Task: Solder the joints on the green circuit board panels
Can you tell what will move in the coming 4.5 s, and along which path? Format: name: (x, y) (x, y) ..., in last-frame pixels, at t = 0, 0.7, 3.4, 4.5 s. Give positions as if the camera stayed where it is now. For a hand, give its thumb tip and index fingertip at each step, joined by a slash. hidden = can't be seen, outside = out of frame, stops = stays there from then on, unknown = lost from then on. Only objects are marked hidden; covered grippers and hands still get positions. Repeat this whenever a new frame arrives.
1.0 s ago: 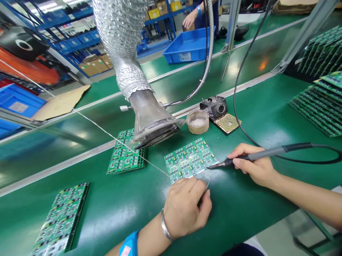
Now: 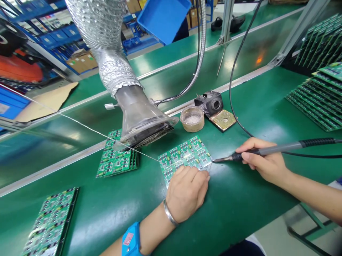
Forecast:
grey soldering iron: (262, 151) (263, 152) (228, 140) (234, 143)
solder wire: (104, 135) (102, 131) outside outside
green circuit board panel: (118, 154) (118, 154) (115, 152) (181, 181)
left hand: (207, 179)/(208, 177) (208, 176)/(209, 173) (123, 159)/(99, 151) (173, 211)/(172, 172)
right hand: (243, 154)/(240, 154) (244, 152)/(243, 152) (213, 138)/(210, 126) (215, 136)/(211, 126)

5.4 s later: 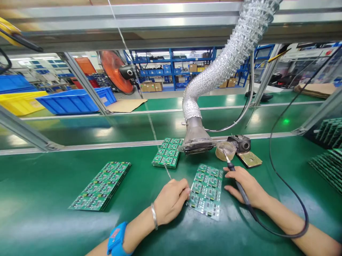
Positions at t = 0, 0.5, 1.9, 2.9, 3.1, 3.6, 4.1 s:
grey soldering iron: (240, 188) (239, 185) (238, 190) (231, 193) (239, 187) (235, 193) (221, 204)
solder wire: (151, 124) (147, 121) (148, 128) (152, 100) (157, 114) (155, 123) (150, 122)
green circuit board panel: (206, 191) (204, 187) (214, 184) (213, 191) (216, 188) (213, 181) (214, 179)
left hand: (189, 187)/(188, 195) (194, 203)/(197, 208) (188, 192)/(189, 195) (193, 186)/(192, 186) (190, 188)/(191, 188) (192, 196)/(193, 197) (201, 203)/(204, 204)
right hand: (228, 185)/(226, 177) (229, 191)/(225, 177) (230, 197)/(223, 181) (222, 209)/(218, 186) (230, 198)/(224, 178) (227, 193)/(222, 187) (211, 198)/(206, 204)

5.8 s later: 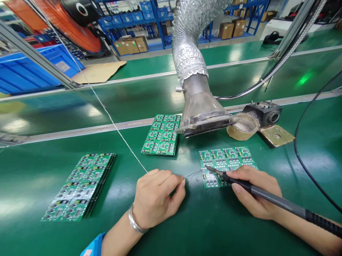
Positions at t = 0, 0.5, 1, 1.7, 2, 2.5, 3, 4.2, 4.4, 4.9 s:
grey soldering iron: (262, 192) (261, 197) (266, 190) (270, 187) (269, 189) (276, 185) (285, 176) (281, 183) (281, 185) (287, 183)
solder wire: (112, 121) (116, 121) (118, 122) (122, 122) (124, 123) (122, 121) (136, 118) (136, 116) (137, 117) (142, 113)
left hand: (182, 180)/(181, 187) (186, 178)/(184, 184) (190, 179)/(188, 184) (196, 178)/(193, 180) (198, 178)/(194, 181) (196, 177)/(196, 175) (214, 184)/(213, 188) (212, 180)/(209, 186) (213, 179)/(208, 186) (215, 177)/(216, 179)
right hand: (236, 183)/(228, 177) (236, 184)/(227, 178) (242, 180)/(234, 177) (247, 180)/(240, 174) (245, 181)/(238, 177) (254, 179)/(247, 173) (258, 172)/(258, 168) (254, 177)/(253, 173) (254, 177)/(251, 173) (260, 176)/(258, 172)

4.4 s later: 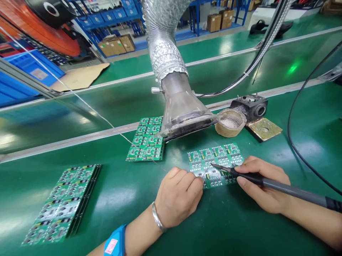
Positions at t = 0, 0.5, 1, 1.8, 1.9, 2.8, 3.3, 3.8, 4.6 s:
grey soldering iron: (267, 183) (273, 180) (271, 183) (272, 198) (280, 184) (282, 176) (291, 176) (287, 176) (293, 179)
solder wire: (112, 125) (117, 120) (122, 120) (100, 119) (107, 119) (134, 119) (137, 115) (138, 116) (137, 121)
left hand: (201, 181)/(197, 189) (204, 179)/(204, 181) (205, 175)/(205, 176) (198, 189)/(202, 188) (208, 201)/(210, 203) (202, 191)/(203, 196) (207, 189)/(208, 192) (209, 185)/(208, 189) (212, 183)/(214, 181)
right hand: (242, 176)/(237, 173) (248, 174)/(246, 171) (245, 176)/(242, 174) (244, 176)/(240, 178) (252, 169)/(247, 170) (252, 171)/(252, 167) (259, 170)/(259, 167) (255, 172)/(255, 168) (260, 171)/(259, 169)

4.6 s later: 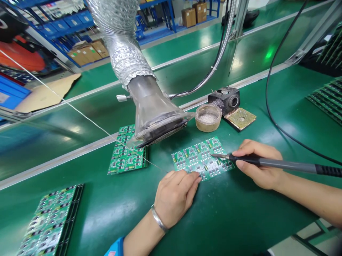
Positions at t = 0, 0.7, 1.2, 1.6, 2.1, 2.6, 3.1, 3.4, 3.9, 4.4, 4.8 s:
grey soldering iron: (265, 162) (275, 150) (272, 155) (279, 151) (276, 155) (283, 152) (280, 155) (288, 156) (264, 187) (241, 202) (238, 204)
solder wire: (107, 133) (106, 134) (111, 138) (114, 141) (114, 141) (112, 140) (112, 141) (112, 139) (49, 175) (58, 163) (60, 161)
left hand: (197, 180)/(199, 177) (209, 171)/(208, 176) (208, 169)/(207, 173) (211, 167)/(210, 170) (213, 165)/(211, 167) (216, 165)/(215, 163) (217, 163)/(216, 158) (213, 164)/(213, 160) (174, 214)/(176, 221) (173, 213)/(172, 222) (173, 208)/(173, 217)
right hand: (238, 160)/(235, 158) (247, 151)/(247, 150) (244, 154)/(244, 153) (251, 151)/(252, 150) (248, 154)/(248, 152) (253, 151)/(254, 149) (251, 154)/(252, 152) (263, 153)/(262, 149) (233, 184)/(231, 180) (216, 198)/(212, 195) (214, 199)/(210, 196)

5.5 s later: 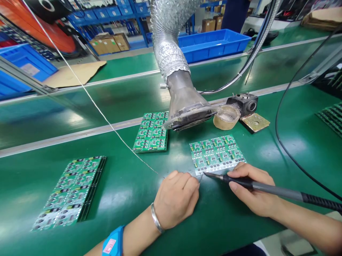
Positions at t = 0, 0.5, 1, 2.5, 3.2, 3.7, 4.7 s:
grey soldering iron: (256, 186) (261, 184) (263, 192) (270, 182) (273, 181) (279, 180) (289, 177)
solder wire: (111, 126) (119, 123) (122, 121) (141, 119) (142, 119) (143, 118) (156, 108)
left hand: (196, 185)/(195, 190) (201, 183)/(200, 187) (204, 187)/(201, 191) (193, 203)/(196, 214) (199, 199)/(200, 209) (204, 197)/(203, 205) (226, 197)/(222, 207)
right hand: (233, 181)/(231, 178) (236, 180)/(236, 177) (240, 185)/(234, 180) (244, 177)/(243, 174) (248, 176)/(247, 174) (254, 174)/(253, 174) (267, 172)/(265, 170)

